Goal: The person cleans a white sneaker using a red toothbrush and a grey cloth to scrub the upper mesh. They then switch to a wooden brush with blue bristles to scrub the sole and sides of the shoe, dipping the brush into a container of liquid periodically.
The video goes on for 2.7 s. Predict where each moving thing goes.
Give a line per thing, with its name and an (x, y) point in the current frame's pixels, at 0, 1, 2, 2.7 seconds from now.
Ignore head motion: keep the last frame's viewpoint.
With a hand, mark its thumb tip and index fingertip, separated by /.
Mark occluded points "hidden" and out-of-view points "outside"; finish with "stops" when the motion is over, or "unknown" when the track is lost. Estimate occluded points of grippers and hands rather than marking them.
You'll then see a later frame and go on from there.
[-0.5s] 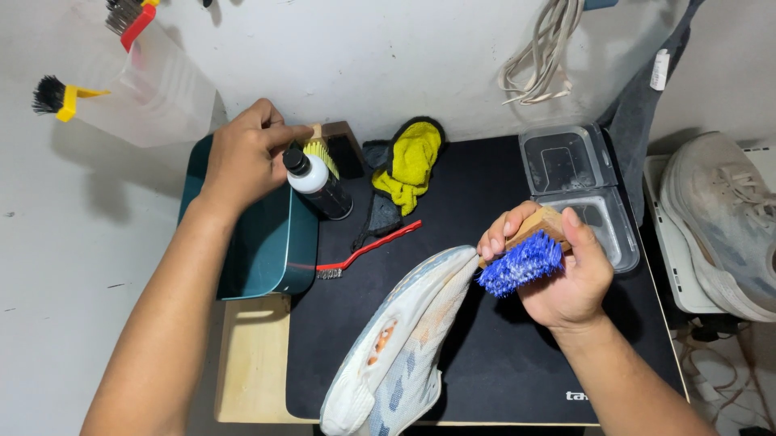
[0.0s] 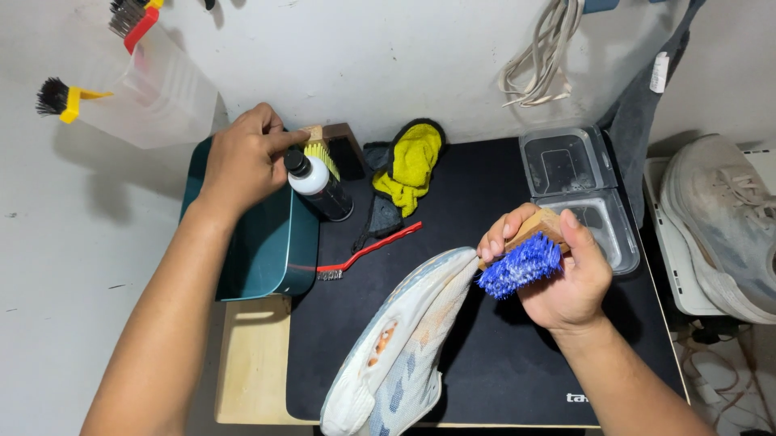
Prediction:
wooden brush with blue bristles: (524, 253) (544, 250) (508, 259) (476, 305)
white sneaker with blue and orange accents: (400, 344) (400, 344) (389, 358) (380, 359)
left hand: (272, 151)/(308, 132) (235, 229)/(242, 213) (368, 429)/(339, 362) outside/(323, 377)
right hand: (566, 212)/(509, 240) (605, 208)/(529, 237) (564, 241)/(521, 246) (506, 319)/(474, 280)

